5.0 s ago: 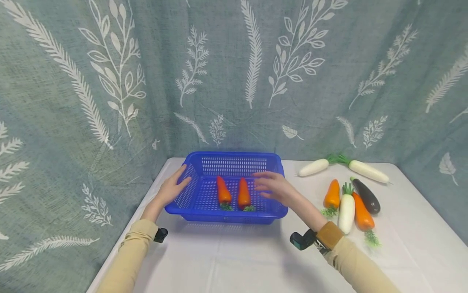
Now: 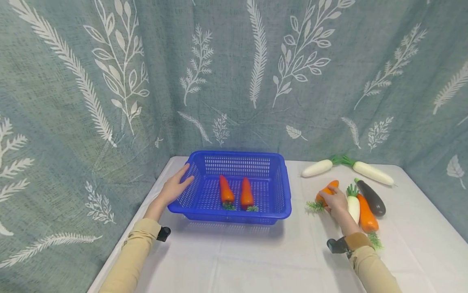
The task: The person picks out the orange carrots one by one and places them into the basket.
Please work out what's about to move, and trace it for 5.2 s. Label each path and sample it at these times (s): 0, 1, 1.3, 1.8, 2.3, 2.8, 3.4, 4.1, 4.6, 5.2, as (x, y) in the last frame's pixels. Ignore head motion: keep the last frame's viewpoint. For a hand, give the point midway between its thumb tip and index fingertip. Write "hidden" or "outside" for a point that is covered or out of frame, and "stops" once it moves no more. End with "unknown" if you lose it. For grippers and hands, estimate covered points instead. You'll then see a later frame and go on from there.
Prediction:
orange carrot: (327, 193) (326, 193) (326, 190) (330, 184) (330, 177) (323, 173) (306, 169) (289, 169) (278, 167) (266, 171)
right hand: (314, 189) (314, 189) (314, 187) (318, 179) (317, 173) (311, 169) (296, 166) (280, 165) (270, 165) (258, 169)

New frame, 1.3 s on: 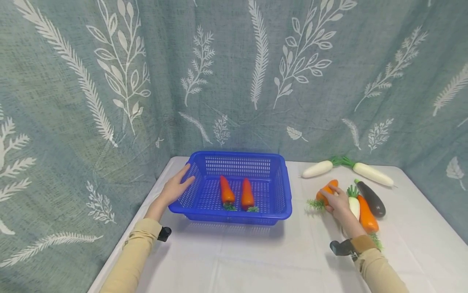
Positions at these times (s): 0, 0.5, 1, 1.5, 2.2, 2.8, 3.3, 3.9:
orange carrot: (327, 191) (330, 185) (330, 178) (324, 174) (307, 170) (290, 169) (279, 168) (266, 171)
right hand: (315, 188) (318, 180) (318, 174) (312, 170) (296, 167) (281, 166) (270, 165) (259, 169)

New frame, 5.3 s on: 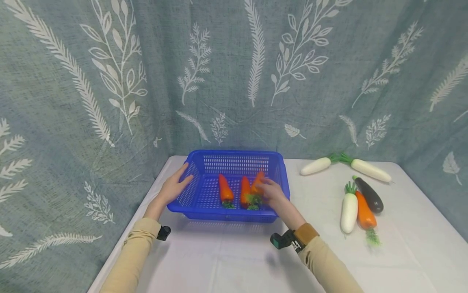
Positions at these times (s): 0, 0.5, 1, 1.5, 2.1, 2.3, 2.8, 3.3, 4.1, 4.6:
right hand: (248, 181) (248, 187) (248, 193) (248, 192) (248, 185) (249, 184) (249, 182) (249, 180) (250, 171) (257, 171)

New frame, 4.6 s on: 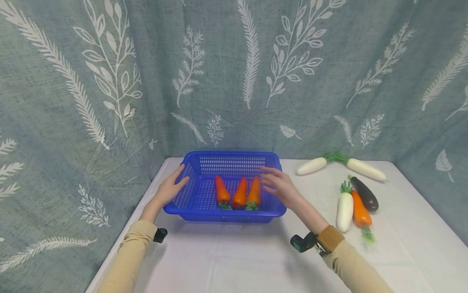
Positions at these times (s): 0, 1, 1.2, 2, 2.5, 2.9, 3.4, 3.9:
orange carrot: (361, 210) (361, 210) (361, 210) (361, 210) (361, 210) (361, 210) (355, 210) (351, 210)
white radish: (344, 212) (344, 212) (344, 212) (344, 212) (344, 212) (344, 212) (339, 211) (334, 209)
right hand: (253, 172) (276, 173) (285, 172) (326, 183) (348, 187) (348, 192) (345, 196) (337, 199)

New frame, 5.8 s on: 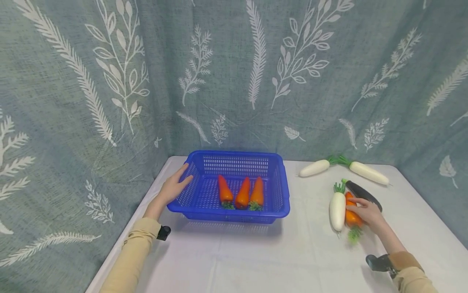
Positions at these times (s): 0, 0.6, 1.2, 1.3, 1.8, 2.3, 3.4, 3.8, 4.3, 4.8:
orange carrot: (352, 211) (356, 204) (360, 196) (360, 196) (353, 193) (339, 188) (316, 182) (307, 181) (295, 179) (284, 174)
right hand: (337, 201) (341, 195) (346, 187) (346, 187) (339, 183) (325, 178) (302, 172) (295, 170) (285, 168) (275, 164)

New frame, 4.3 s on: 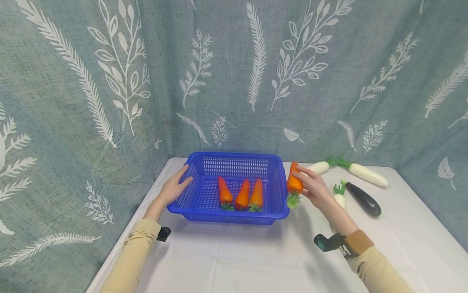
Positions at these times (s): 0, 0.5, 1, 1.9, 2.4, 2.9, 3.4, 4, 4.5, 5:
orange carrot: (295, 180) (283, 176) (269, 177) (250, 183) (243, 183) (239, 187) (232, 192) stops
orange carrot: (224, 191) (224, 191) (224, 191) (224, 191) (224, 191) (224, 191) (217, 192) (213, 193) stops
right hand: (284, 169) (274, 166) (260, 168) (243, 174) (234, 174) (228, 181) (225, 189) (225, 193) (224, 191) (229, 182)

